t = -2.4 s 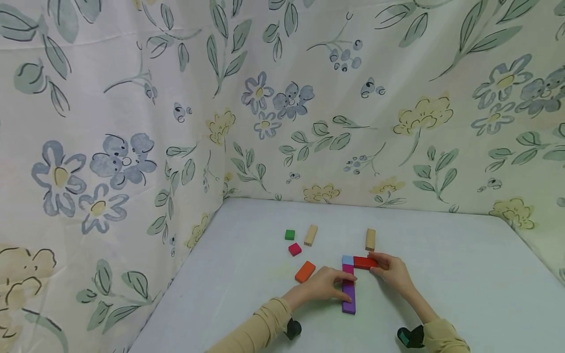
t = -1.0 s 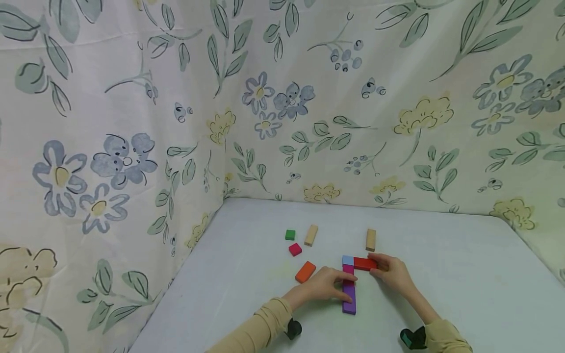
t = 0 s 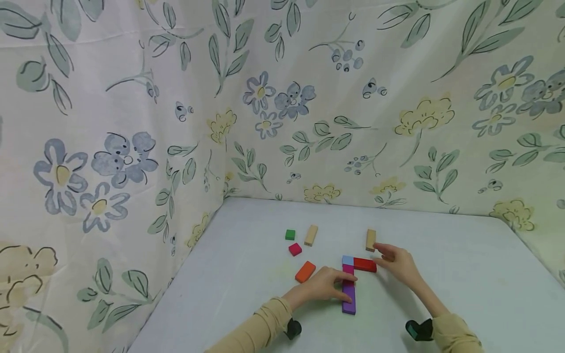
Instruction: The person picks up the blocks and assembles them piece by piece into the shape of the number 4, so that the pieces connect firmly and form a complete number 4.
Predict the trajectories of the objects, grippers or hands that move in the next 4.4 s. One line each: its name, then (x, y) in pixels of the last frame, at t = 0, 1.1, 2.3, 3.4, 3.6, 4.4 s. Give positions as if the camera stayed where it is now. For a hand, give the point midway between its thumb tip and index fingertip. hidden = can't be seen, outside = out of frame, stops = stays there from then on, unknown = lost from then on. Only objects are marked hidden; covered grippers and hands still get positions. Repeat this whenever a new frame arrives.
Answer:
natural wood rectangular block: (371, 240) (371, 240) (371, 240) (374, 234) (374, 230) (365, 219)
right hand: (375, 253) (382, 229) (373, 243) (377, 235) (378, 230) (371, 219)

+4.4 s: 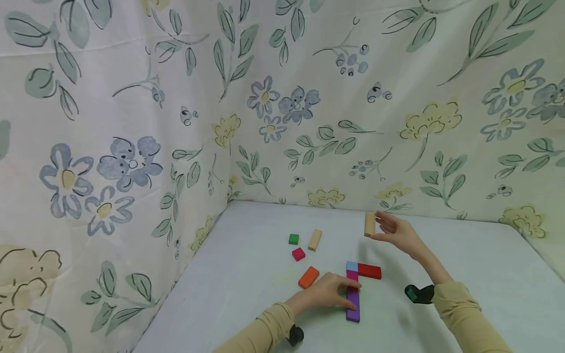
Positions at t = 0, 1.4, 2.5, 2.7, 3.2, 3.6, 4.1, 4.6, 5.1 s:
natural wood rectangular block: (370, 225) (354, 237) (352, 249) stops
right hand: (376, 224) (357, 238) (356, 249) stops

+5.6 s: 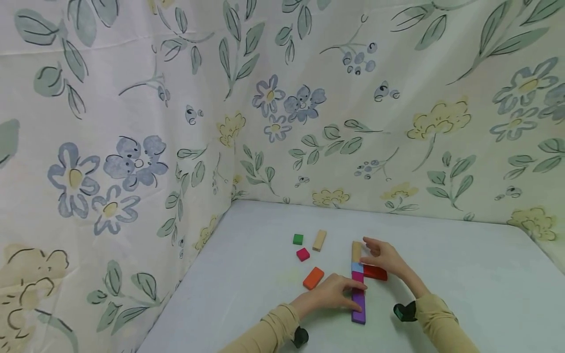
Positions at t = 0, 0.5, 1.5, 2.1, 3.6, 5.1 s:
right hand: (363, 249) (367, 243) (373, 237) (367, 257) (363, 275) (362, 275)

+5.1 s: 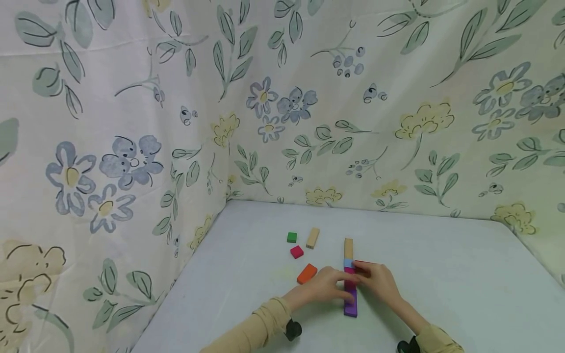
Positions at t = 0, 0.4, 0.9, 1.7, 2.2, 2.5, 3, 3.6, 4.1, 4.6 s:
orange rectangular block: (307, 275) (307, 275) (307, 275) (307, 274) (307, 274) (306, 273) (305, 265) (308, 253) (318, 254) (327, 252)
left hand: (358, 293) (341, 273) (316, 264) (306, 279) (306, 279) (305, 278) (304, 267) (306, 256) (314, 255) (324, 252)

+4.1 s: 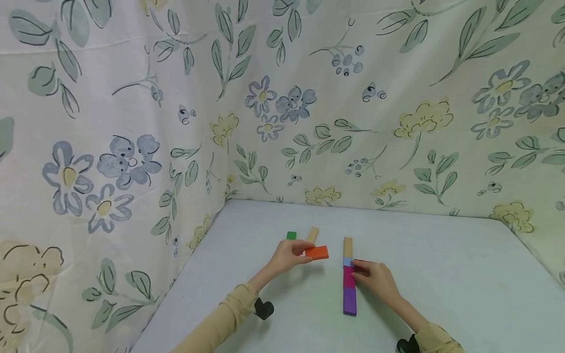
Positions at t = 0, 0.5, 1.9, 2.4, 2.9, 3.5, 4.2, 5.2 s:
orange rectangular block: (317, 253) (326, 251) (332, 255) (333, 257) stops
left hand: (314, 254) (323, 251) (329, 254) (330, 256) stops

